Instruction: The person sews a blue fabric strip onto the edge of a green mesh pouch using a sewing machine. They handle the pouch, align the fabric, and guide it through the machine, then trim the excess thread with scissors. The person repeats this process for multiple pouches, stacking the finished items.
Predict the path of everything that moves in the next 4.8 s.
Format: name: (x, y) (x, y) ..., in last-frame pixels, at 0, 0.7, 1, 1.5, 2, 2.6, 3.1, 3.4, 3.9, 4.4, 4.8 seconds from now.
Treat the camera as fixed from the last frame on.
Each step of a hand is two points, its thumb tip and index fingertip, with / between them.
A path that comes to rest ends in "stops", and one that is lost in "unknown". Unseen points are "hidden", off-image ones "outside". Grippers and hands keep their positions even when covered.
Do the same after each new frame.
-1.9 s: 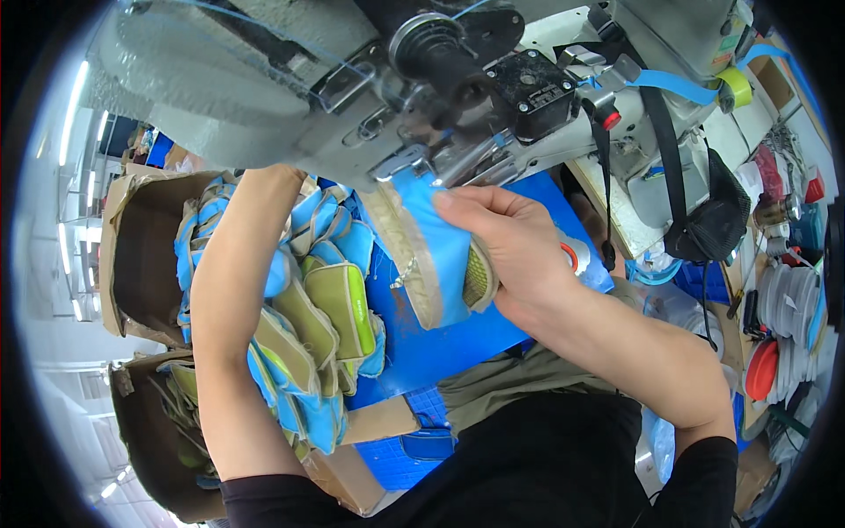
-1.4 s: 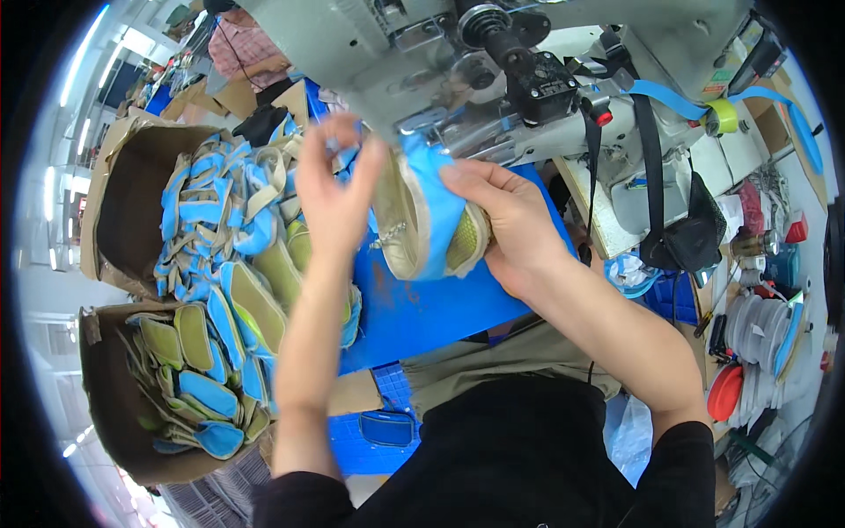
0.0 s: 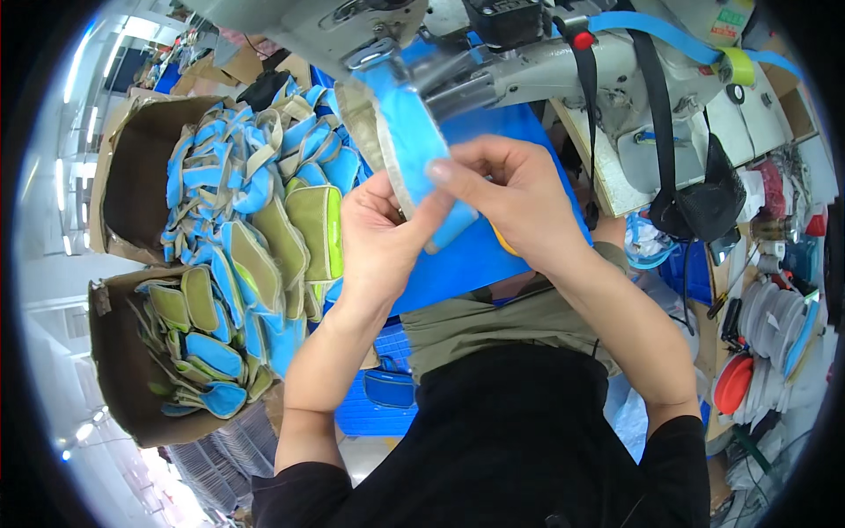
blue and green mesh pouch: (409, 152) (413, 161) (416, 158) (413, 160) (416, 149) (445, 134) (449, 138) (418, 144) (407, 193) (393, 168) (402, 149)
left hand: (449, 195)/(445, 171) (433, 266)/(420, 252) (425, 272)/(413, 252) (425, 274)/(415, 255) (367, 97)/(344, 73) (396, 52)/(396, 39) (394, 91)/(398, 90) (359, 105)/(361, 95) (387, 188)/(344, 136) (369, 146)/(349, 126) (426, 182)/(414, 156)
right hand: (439, 173)/(437, 168) (515, 140)/(472, 129) (526, 150)/(489, 133) (518, 138)/(477, 125) (500, 153)/(474, 136) (535, 170)/(510, 151) (549, 165)/(517, 149) (503, 151)/(475, 136) (454, 268)/(452, 250) (457, 173)/(465, 157) (435, 183)/(431, 168)

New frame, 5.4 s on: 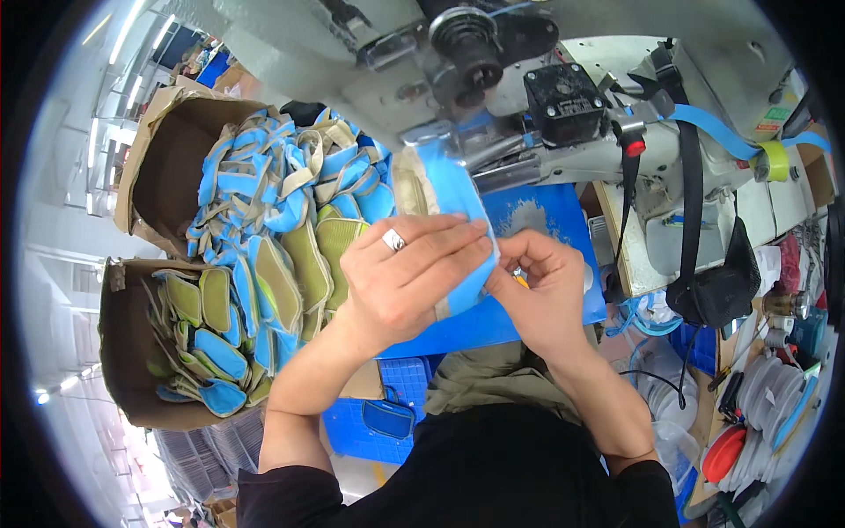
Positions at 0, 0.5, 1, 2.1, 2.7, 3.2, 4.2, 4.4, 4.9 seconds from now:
blue and green mesh pouch: (446, 211) (445, 215) (442, 225) (441, 216) (436, 202) (422, 221) (446, 209) (434, 226) (444, 213)
left hand: (462, 263)/(475, 238) (456, 211)/(456, 193) (390, 206)/(419, 191) (464, 201)/(464, 195) (459, 175)/(459, 175) (413, 160)/(431, 171) (467, 177)/(463, 165) (420, 160)/(440, 173) (460, 183)/(453, 169)
right hand: (479, 270)/(484, 257) (472, 227)/(477, 211) (456, 279)/(458, 288) (462, 226)/(474, 214) (457, 206)/(471, 193) (452, 210)/(471, 203) (466, 212)/(473, 193) (458, 213)/(463, 194) (466, 217)/(467, 197)

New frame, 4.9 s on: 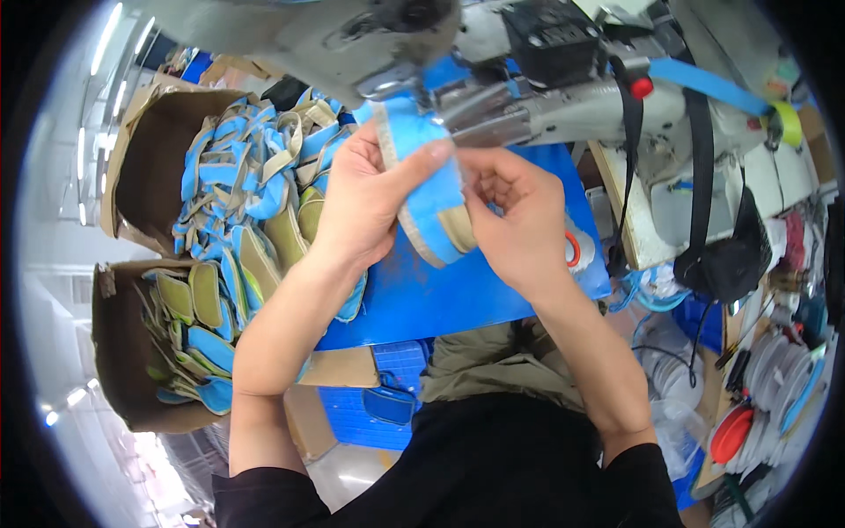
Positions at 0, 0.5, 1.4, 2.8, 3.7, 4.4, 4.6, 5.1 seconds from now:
blue and green mesh pouch: (425, 182) (426, 188) (423, 193) (413, 203) (397, 199) (426, 172) (426, 177) (412, 176)
left hand: (440, 147)/(432, 133) (446, 135)/(427, 113) (428, 149)/(436, 149) (407, 170)/(409, 148) (425, 180)/(404, 146) (437, 142)/(435, 127) (442, 147)/(438, 126) (406, 138)/(423, 135)
right hand: (450, 186)/(450, 163) (460, 201)/(455, 176) (453, 206)/(453, 191) (448, 206)/(448, 230) (437, 178)/(438, 166) (460, 186)/(456, 166) (461, 188)/(461, 170) (441, 177)/(451, 154)

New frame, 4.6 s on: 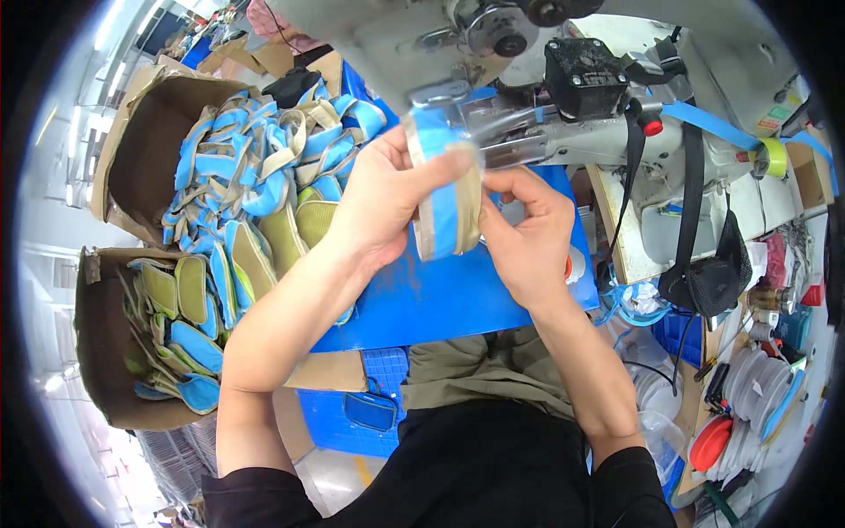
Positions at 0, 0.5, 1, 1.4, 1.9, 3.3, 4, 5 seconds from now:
blue and green mesh pouch: (444, 185) (431, 183) (437, 184) (442, 186) (447, 196) (455, 227) (455, 216) (448, 198)
left hand: (464, 158)/(458, 138) (431, 146)/(444, 145) (460, 171)/(452, 140) (467, 171)/(452, 143) (470, 159)/(447, 118) (479, 191)/(476, 185) (479, 169)/(474, 161) (396, 163)/(451, 150)
right hand: (474, 199)/(476, 181) (458, 186)/(471, 165) (464, 190)/(470, 169) (466, 196)/(470, 168) (470, 188)/(470, 161) (493, 275)/(488, 239) (494, 262)/(487, 227) (445, 264)/(468, 290)

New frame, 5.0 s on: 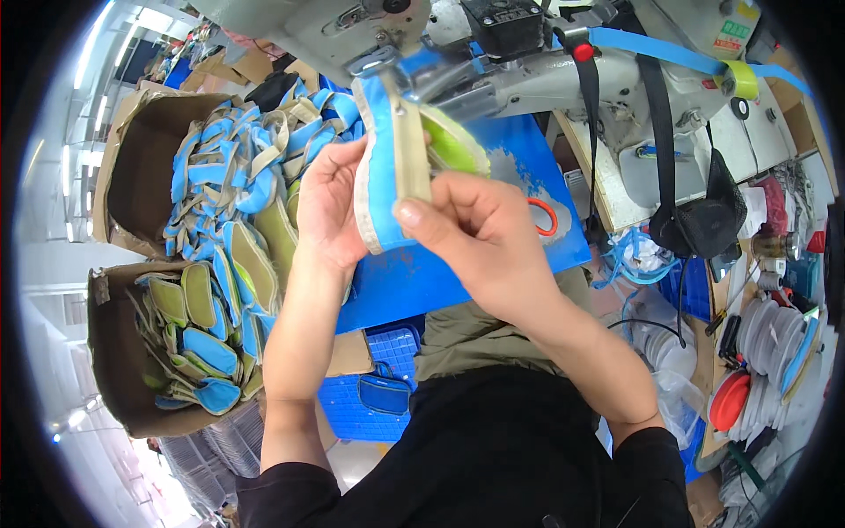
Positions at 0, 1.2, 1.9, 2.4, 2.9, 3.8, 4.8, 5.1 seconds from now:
blue and green mesh pouch: (404, 158) (400, 166) (408, 162) (405, 150) (397, 133) (400, 139) (388, 137) (396, 133)
left hand: (357, 137)/(407, 118) (392, 153)/(412, 146) (430, 146)/(435, 144) (421, 120)/(424, 122) (419, 132)/(421, 121) (418, 145)/(415, 122) (396, 129)/(398, 115) (413, 133)/(409, 113)
right hand: (402, 215)/(431, 241) (435, 187)/(436, 175) (454, 207)/(451, 191) (440, 181)/(442, 166) (426, 155)/(430, 137) (438, 164)/(436, 146) (423, 159)/(428, 139) (431, 161)/(434, 142)

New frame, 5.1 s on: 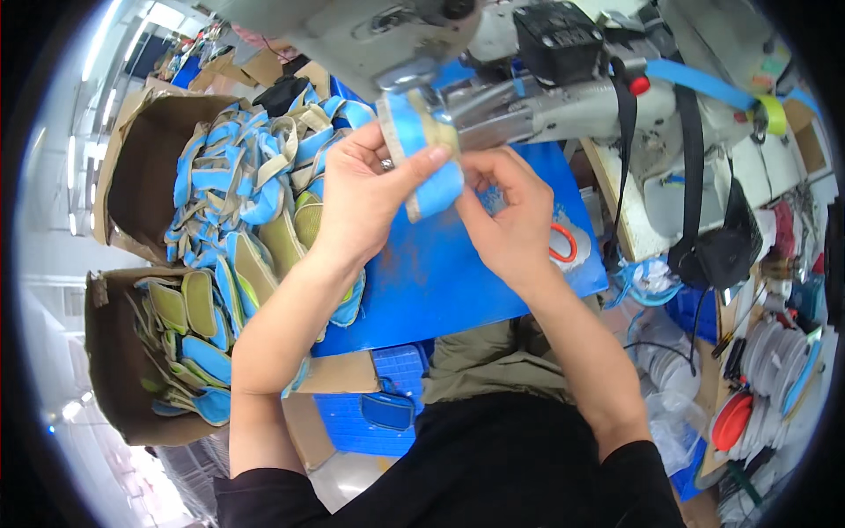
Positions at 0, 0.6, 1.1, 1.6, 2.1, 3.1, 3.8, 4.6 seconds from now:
blue and green mesh pouch: (421, 153) (427, 169) (418, 167) (419, 166) (430, 167) (432, 172) (427, 176) (421, 169)
left hand: (442, 155)/(436, 131) (443, 137)/(430, 110) (421, 150)/(426, 134) (429, 152)/(422, 129) (446, 149)/(429, 120) (454, 138)/(439, 115) (430, 154)/(439, 144) (434, 160)/(442, 150)
right hand: (457, 185)/(462, 166) (458, 190)/(457, 164) (451, 189)/(452, 168) (453, 196)/(451, 175) (462, 200)/(458, 178) (468, 194)/(463, 168) (464, 205)/(464, 181) (460, 182)/(460, 154)

